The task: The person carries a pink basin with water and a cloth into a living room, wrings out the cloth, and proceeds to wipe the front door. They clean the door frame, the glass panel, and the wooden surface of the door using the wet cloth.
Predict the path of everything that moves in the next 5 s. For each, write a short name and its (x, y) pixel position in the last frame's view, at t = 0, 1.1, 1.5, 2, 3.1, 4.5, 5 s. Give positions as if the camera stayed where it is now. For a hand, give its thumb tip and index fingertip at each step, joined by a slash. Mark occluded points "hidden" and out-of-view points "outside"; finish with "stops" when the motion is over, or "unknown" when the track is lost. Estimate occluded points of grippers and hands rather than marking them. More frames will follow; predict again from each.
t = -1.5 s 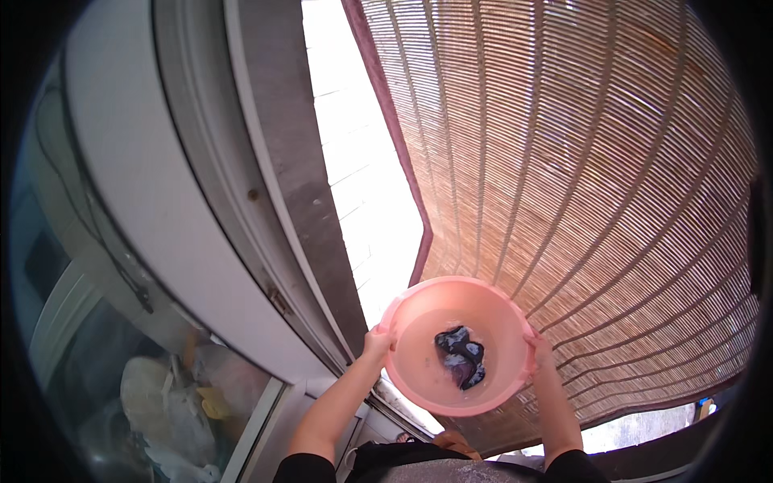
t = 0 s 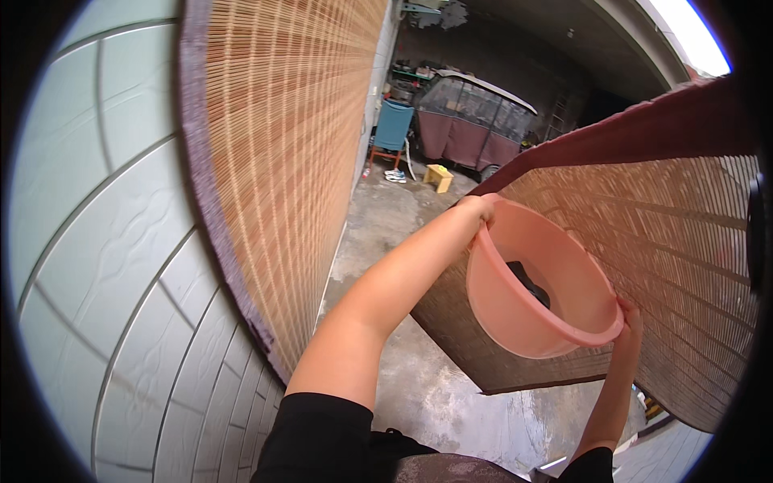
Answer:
pink plastic basin: (541, 278) (477, 247) (457, 219) (437, 178) (400, 147) (387, 140) (386, 140)
purple and black cloth: (528, 285) (472, 252) (455, 222) (436, 182) (402, 150) (389, 141) (390, 141)
bamboo curtain with maroon trim: (640, 242) (500, 337) stops
bamboo curtain with purple trim: (290, 157) (290, 157) (290, 157) (290, 157) (290, 157) (287, 147) (295, 140)
left hand: (488, 230)/(493, 224) (465, 220)/(471, 219) (437, 199)/(436, 199) (416, 166)/(412, 167) (382, 142)/(377, 145) (371, 138)/(368, 141) (372, 142)/(369, 146)
right hand: (618, 298)/(612, 294) (501, 275)/(514, 281) (488, 236)/(499, 235) (466, 184)/(469, 181) (418, 146)/(417, 143) (404, 139)/(403, 136) (398, 136)/(396, 133)

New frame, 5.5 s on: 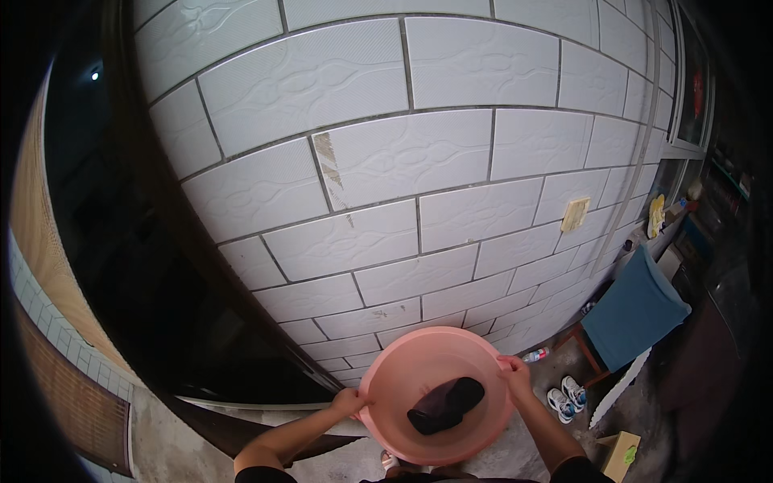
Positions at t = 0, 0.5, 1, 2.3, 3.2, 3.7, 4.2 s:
pink plastic basin: (436, 395) (342, 424) (247, 439) (182, 322) (188, 245) (208, 216) (234, 183)
purple and black cloth: (444, 406) (357, 433) (263, 447) (188, 325) (190, 251) (211, 219) (236, 187)
bamboo curtain with purple trim: (60, 278) (92, 415) hidden (72, 390) hidden hidden hidden
left hand: (373, 401)/(366, 405) (290, 452)/(287, 457) (215, 475)/(219, 481) (157, 358)/(161, 364) (161, 264)/(162, 272) (180, 232)/(181, 239) (210, 191)/(209, 198)
right hand: (498, 374)/(499, 359) (387, 385)/(380, 372) (262, 390)/(254, 381) (196, 283)/(194, 282) (213, 216)/(214, 214) (233, 192)/(233, 191) (259, 164)/(261, 164)

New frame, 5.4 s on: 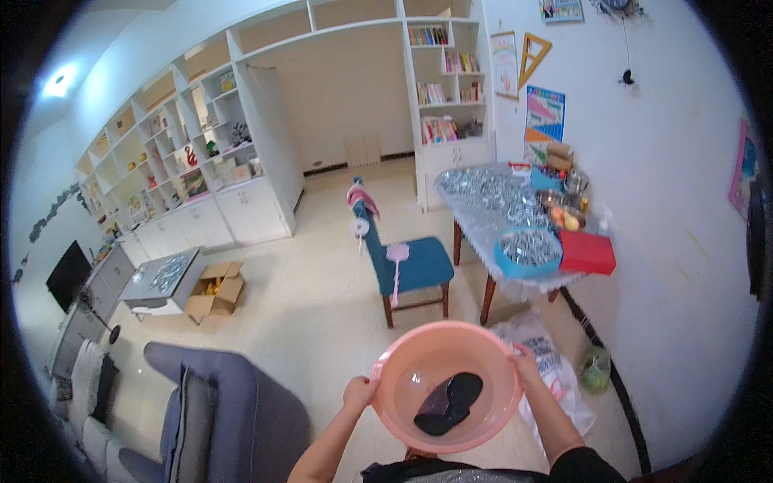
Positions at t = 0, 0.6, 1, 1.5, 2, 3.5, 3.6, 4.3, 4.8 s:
pink plastic basin: (447, 386) (439, 297) (431, 273) (425, 268) (422, 263) stops
purple and black cloth: (448, 403) (441, 305) (433, 276) (426, 269) (426, 259) (419, 274) (419, 273) (419, 269) (423, 274)
left hand: (377, 379)/(371, 387) (390, 289)/(385, 300) (391, 275)/(386, 283) (394, 275)/(388, 283) (396, 278)/(391, 285) (419, 275)/(410, 281) (419, 273)/(411, 281) (414, 273)/(418, 274) (410, 273)/(413, 280)
right hand: (508, 358)/(512, 345) (482, 281)/(483, 274) (462, 255)/(465, 251) (448, 251)/(448, 248) (440, 242)/(438, 236) (429, 273)/(427, 266) (427, 272)/(427, 266) (415, 258)/(418, 264) (428, 270)/(429, 270)

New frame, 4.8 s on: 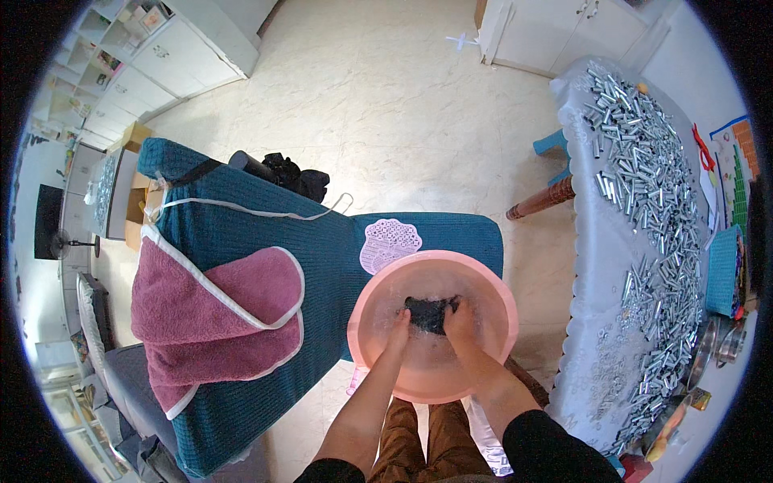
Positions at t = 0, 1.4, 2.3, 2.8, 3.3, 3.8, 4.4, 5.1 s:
purple and black cloth: (429, 315) (422, 319) (428, 310) (421, 323) (435, 329) (417, 319) (432, 319) (415, 334)
left hand: (402, 309)/(408, 309) (407, 298)/(424, 304) (402, 335)/(390, 308) (408, 306)/(421, 308) (423, 313)/(425, 312) (406, 307)/(421, 310) (411, 310)/(409, 311) (399, 322)/(411, 320)
right hand: (442, 308)/(446, 303) (405, 336)/(411, 334) (453, 337)/(448, 318) (406, 339)/(411, 331) (442, 300)/(443, 303) (411, 327)/(416, 319) (450, 304)/(452, 305) (421, 342)/(422, 335)

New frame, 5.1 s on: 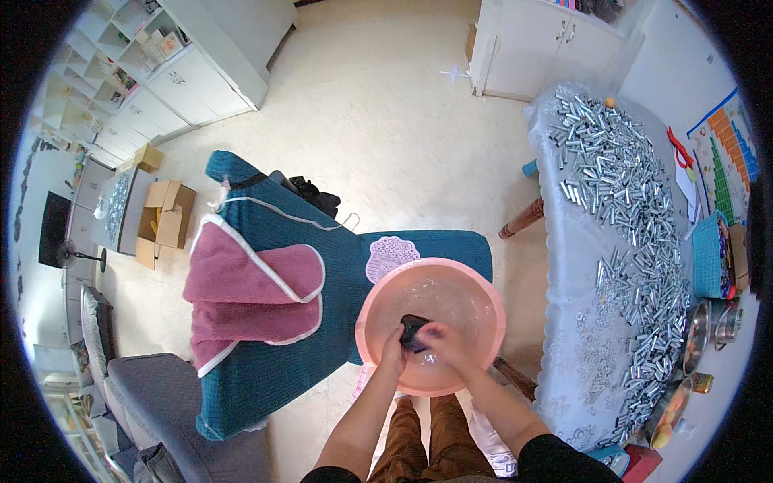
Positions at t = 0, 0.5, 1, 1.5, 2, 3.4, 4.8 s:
purple and black cloth: (414, 333) (423, 339) (419, 363) (418, 356) hidden (418, 347) (310, 423)
left hand: (400, 325)/(411, 324) (402, 327)/(411, 328) (407, 342)/(429, 341) (444, 368)/(440, 363) (433, 347)/(428, 343) (415, 348)/(419, 334) (316, 435)/(297, 424)
right hand: (419, 337)/(420, 331) (433, 316)/(423, 318) (410, 346)/(405, 329) (401, 329)/(391, 319) (417, 303)/(405, 301) (422, 351)/(413, 340) (372, 371)/(365, 352)

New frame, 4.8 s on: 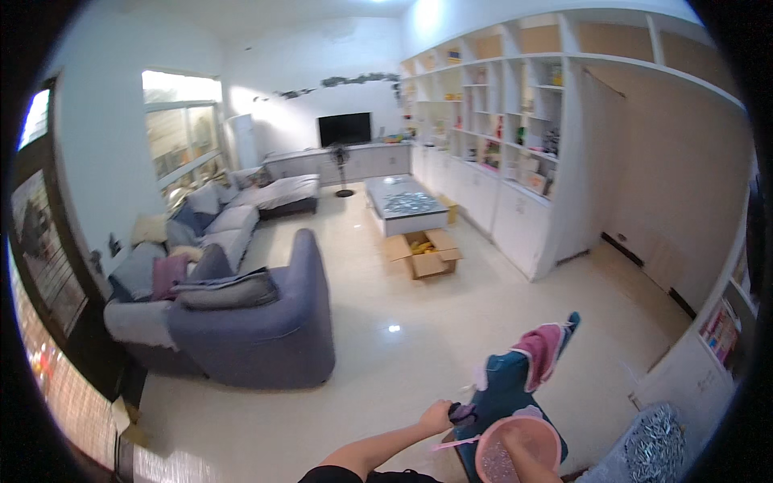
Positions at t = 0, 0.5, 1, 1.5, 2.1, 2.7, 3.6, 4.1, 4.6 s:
purple and black cloth: (463, 414) (288, 419) (178, 421) (135, 424) (100, 396) (72, 416) hidden hidden hidden
left hand: (455, 421)/(452, 409) (298, 435)/(278, 412) (168, 419)/(168, 414) (131, 428)/(135, 430) (100, 406)/(99, 405) unknown
right hand: (493, 433)/(497, 426) (293, 412)/(292, 417) (184, 413)/(184, 413) (132, 409)/(133, 411) (93, 380)/(93, 382) (58, 347)/(57, 358) unknown

